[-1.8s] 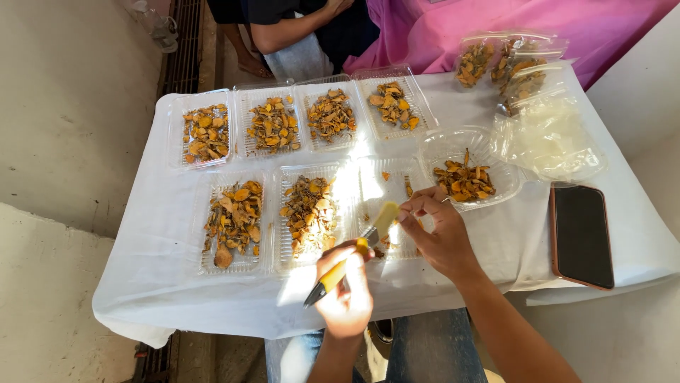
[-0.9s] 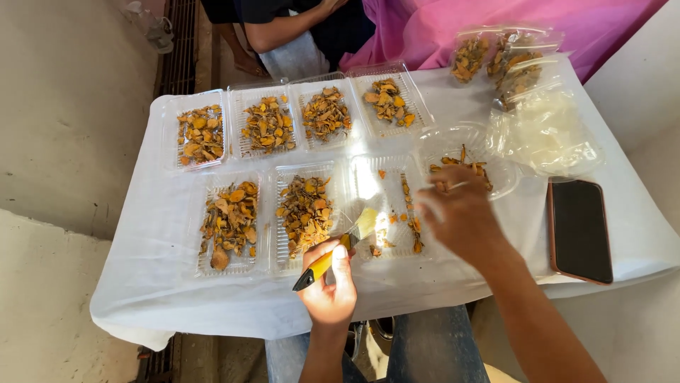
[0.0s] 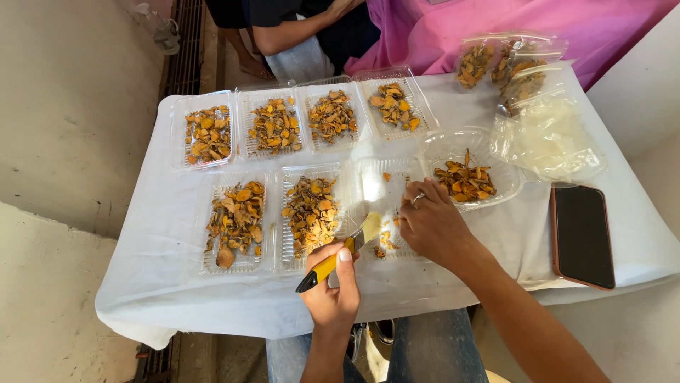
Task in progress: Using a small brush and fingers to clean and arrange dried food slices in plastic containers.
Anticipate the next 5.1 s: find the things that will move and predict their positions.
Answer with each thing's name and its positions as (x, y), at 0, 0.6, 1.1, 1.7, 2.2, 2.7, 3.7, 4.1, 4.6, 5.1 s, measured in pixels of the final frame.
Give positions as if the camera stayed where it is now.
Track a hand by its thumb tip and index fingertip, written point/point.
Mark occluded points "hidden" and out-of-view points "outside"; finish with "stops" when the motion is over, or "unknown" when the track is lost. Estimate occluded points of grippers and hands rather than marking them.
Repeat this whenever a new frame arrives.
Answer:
small paintbrush with yellow and black handle: (342, 251) (361, 256) (347, 251) (333, 254) (358, 258) (359, 262) (324, 261) (331, 255) (332, 255) (352, 240)
small dried orange slice: hidden (399, 200) (473, 174) hidden hidden hidden hidden hidden hidden hidden
left hand: (344, 256)/(342, 247) (364, 258)/(366, 252) (349, 254)/(345, 246) (336, 260)/(331, 250) (356, 265)/(352, 256) (357, 266)/(355, 258) (326, 266)/(321, 256) (334, 262)/(331, 252) (335, 261)/(331, 252) (350, 248)/(347, 238)
right hand: (402, 219)/(406, 217) (404, 204)/(400, 198) (473, 180)/(473, 178) (410, 224)/(403, 225) (401, 217)/(395, 211) (406, 217)/(400, 210) (385, 181)/(392, 179) (386, 186)/(391, 185) (382, 187)/(389, 190) (398, 195)/(390, 201)

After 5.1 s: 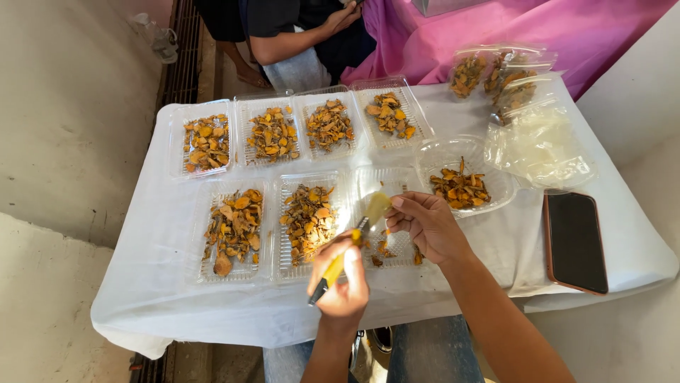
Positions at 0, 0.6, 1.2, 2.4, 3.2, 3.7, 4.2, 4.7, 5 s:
small paintbrush with yellow and black handle: (352, 245) (342, 250) (311, 267) (344, 266) (337, 269) (363, 270) (355, 266) (360, 261) (358, 259)
small dried orange slice: (390, 201) (457, 188) hidden hidden hidden hidden hidden hidden hidden
left hand: (350, 252)/(346, 243) (344, 256)/(341, 246) (316, 272)/(309, 261) (346, 273)/(340, 263) (340, 273)/(336, 264) (362, 280)/(371, 274) (357, 275)/(353, 264) (364, 270)/(361, 256) (362, 269)/(359, 256)
right hand: (396, 200)/(388, 206) (456, 191)/(459, 191) (389, 244)/(390, 247) (478, 189)/(479, 189) (391, 232)/(393, 233) (399, 221)/(395, 219) (472, 198)/(475, 189) (427, 249)/(430, 243) (428, 238)/(431, 243)

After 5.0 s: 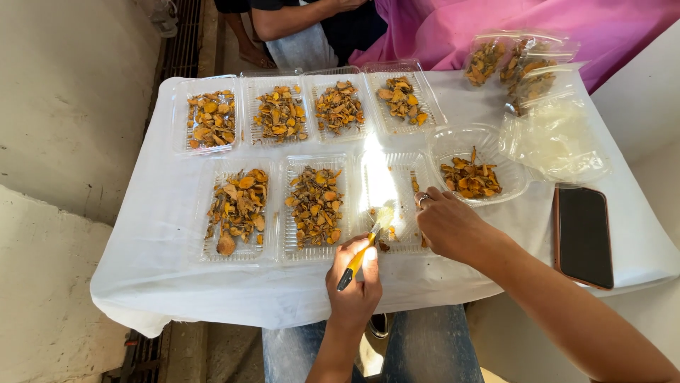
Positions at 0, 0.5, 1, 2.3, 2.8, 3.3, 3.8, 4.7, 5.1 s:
small paintbrush with yellow and black handle: (367, 244) (362, 245) (354, 246) (368, 247) (354, 243) (343, 249) (367, 245) (335, 247) (344, 247)
small dried orange slice: hidden hidden (410, 232) (426, 198) hidden hidden hidden hidden hidden
small dried orange slice: hidden hidden hidden hidden (395, 228) (393, 228) (422, 214) hidden hidden
left hand: (370, 254)/(368, 241) (363, 254)/(359, 241) (355, 256)/(351, 243) (372, 253)/(368, 243) (358, 252)/(353, 240) (348, 257)/(343, 244) (364, 254)/(360, 243) (335, 254)/(331, 242) (345, 257)/(340, 244)
right hand: (434, 228)/(437, 232) (414, 222)/(402, 217) (415, 235)/(413, 231) (436, 194)/(434, 193) (459, 189)/(462, 183) (402, 225)/(402, 227) (424, 215)/(419, 210) (407, 225)/(389, 220) (404, 215)/(402, 222)

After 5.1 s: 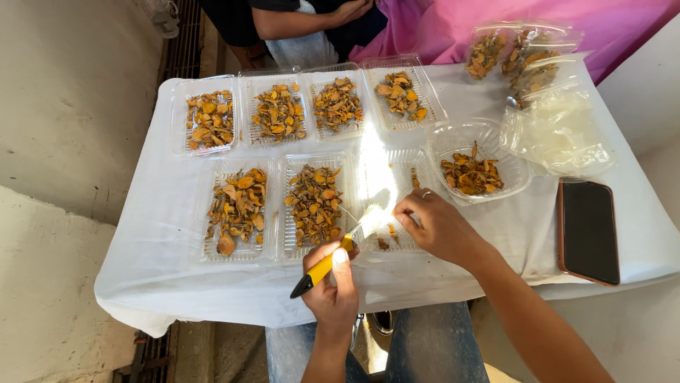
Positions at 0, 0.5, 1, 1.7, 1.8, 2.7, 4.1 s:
small paintbrush with yellow and black handle: (341, 248) (361, 251) (373, 242) (372, 246) (376, 240) (332, 249) (349, 245)
small dried orange slice: (393, 230) (402, 203) (406, 195) (405, 200) (404, 198) hidden hidden
left hand: (342, 258)/(337, 245) (361, 259)/(359, 246) (370, 252)/(369, 241) (375, 248)/(378, 241) (373, 247)/(377, 241) (336, 255)/(331, 243) (352, 253)/(348, 243)
right hand: (403, 215)/(402, 221) (410, 200)/(407, 200) (413, 195)/(411, 194) (408, 205)/(413, 190) (408, 204)/(413, 187) (395, 226)/(396, 227) (493, 177)/(494, 178)

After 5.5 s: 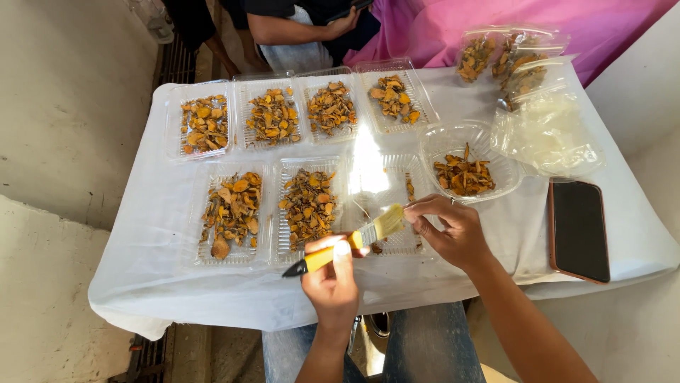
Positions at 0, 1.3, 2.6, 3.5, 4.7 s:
small paintbrush with yellow and black handle: (347, 243) (306, 251) (349, 245) (358, 236) (310, 248)
small dried orange slice: hidden (365, 232) (403, 204) (399, 200) hidden
left hand: (341, 247)/(344, 241) (300, 258)/(300, 247) (342, 254)/(338, 244) (355, 246)/(353, 235) (309, 255)/(306, 244)
right hand: (413, 219)/(409, 214) (369, 241)/(375, 225) (405, 203)/(403, 206) (398, 224)/(404, 197) (376, 228)/(378, 221)

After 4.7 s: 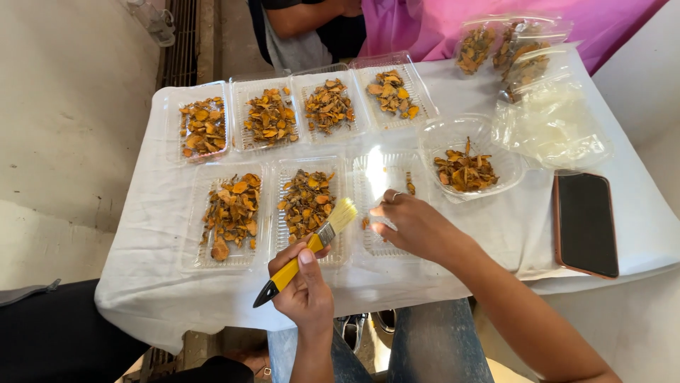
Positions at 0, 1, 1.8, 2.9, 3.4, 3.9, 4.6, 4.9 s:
small paintbrush with yellow and black handle: (309, 250) (313, 252) (352, 239) (358, 245) (370, 241) stops
small dried orange slice: (365, 222) (369, 221) (401, 192) hidden hidden hidden hidden hidden
left hand: (308, 257)/(305, 246) (312, 259)/(309, 248) (357, 242)/(361, 236) (365, 260)/(363, 244) (375, 245)/(372, 237) (380, 248)/(375, 240) stops
right hand: (377, 227)/(380, 220) (377, 221)/(376, 223) (404, 196)/(404, 199) (422, 185)/(419, 177) (426, 200)/(422, 195) (418, 223)/(418, 206) stops

